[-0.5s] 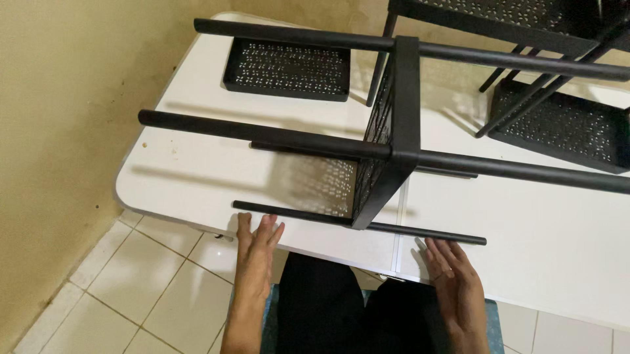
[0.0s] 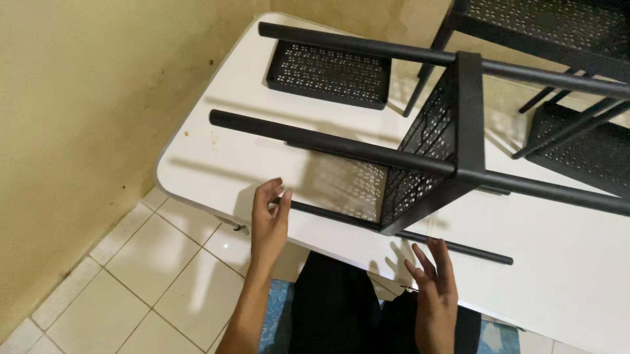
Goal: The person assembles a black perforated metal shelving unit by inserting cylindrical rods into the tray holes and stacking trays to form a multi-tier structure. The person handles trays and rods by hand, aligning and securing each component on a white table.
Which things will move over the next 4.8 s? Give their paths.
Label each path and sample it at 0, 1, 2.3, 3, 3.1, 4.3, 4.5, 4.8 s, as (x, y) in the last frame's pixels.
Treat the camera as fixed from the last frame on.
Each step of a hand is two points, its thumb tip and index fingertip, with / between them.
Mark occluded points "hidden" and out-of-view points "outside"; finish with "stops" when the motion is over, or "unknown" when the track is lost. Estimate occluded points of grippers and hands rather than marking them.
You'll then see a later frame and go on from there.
black perforated tray with attached rods: (435, 148) (441, 138) (445, 132) (445, 132) (445, 132) (388, 129) (386, 126) (389, 120)
black perforated tray: (330, 75) (298, 82) (301, 277) (421, 345) outside (612, 287) (583, 257) (561, 229)
left hand: (288, 194)/(281, 181) (264, 117)/(262, 113) (214, 314)/(211, 335) (374, 278)/(361, 303) (422, 269)/(405, 293) (498, 283)/(490, 268) (498, 282)/(487, 269) (498, 284)/(492, 271)
right hand: (424, 272)/(441, 241) (379, 211)/(385, 210) (374, 246)/(403, 209) outside outside outside (583, 335)/(595, 340) (522, 299)/(531, 290)

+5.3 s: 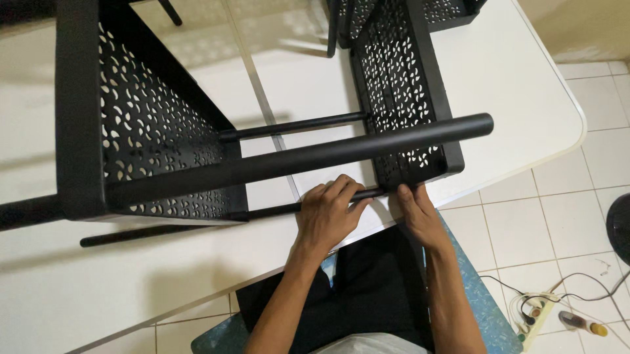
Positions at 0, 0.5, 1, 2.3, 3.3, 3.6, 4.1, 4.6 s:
black perforated tray with attached rods: (146, 123) (148, 124) (152, 122) (164, 115) (147, 126) (142, 120) (133, 123) (144, 134)
black perforated tray: (404, 93) (388, 96) (417, 111) (483, 98) (456, 88) (421, 94) stops
left hand: (369, 203)/(357, 193) (369, 203)/(358, 189) (373, 200)/(360, 191) (479, 183)/(454, 124) (372, 194)/(367, 184) (370, 194)/(365, 183) (369, 194)/(366, 187) (360, 205)/(353, 191)
right hand: (400, 184)/(402, 164) (394, 194)/(394, 171) (416, 215)/(421, 200) (409, 201)/(428, 161) (385, 191)/(385, 192) (387, 192)/(385, 192) (382, 196)/(385, 199) (383, 198)/(387, 194)

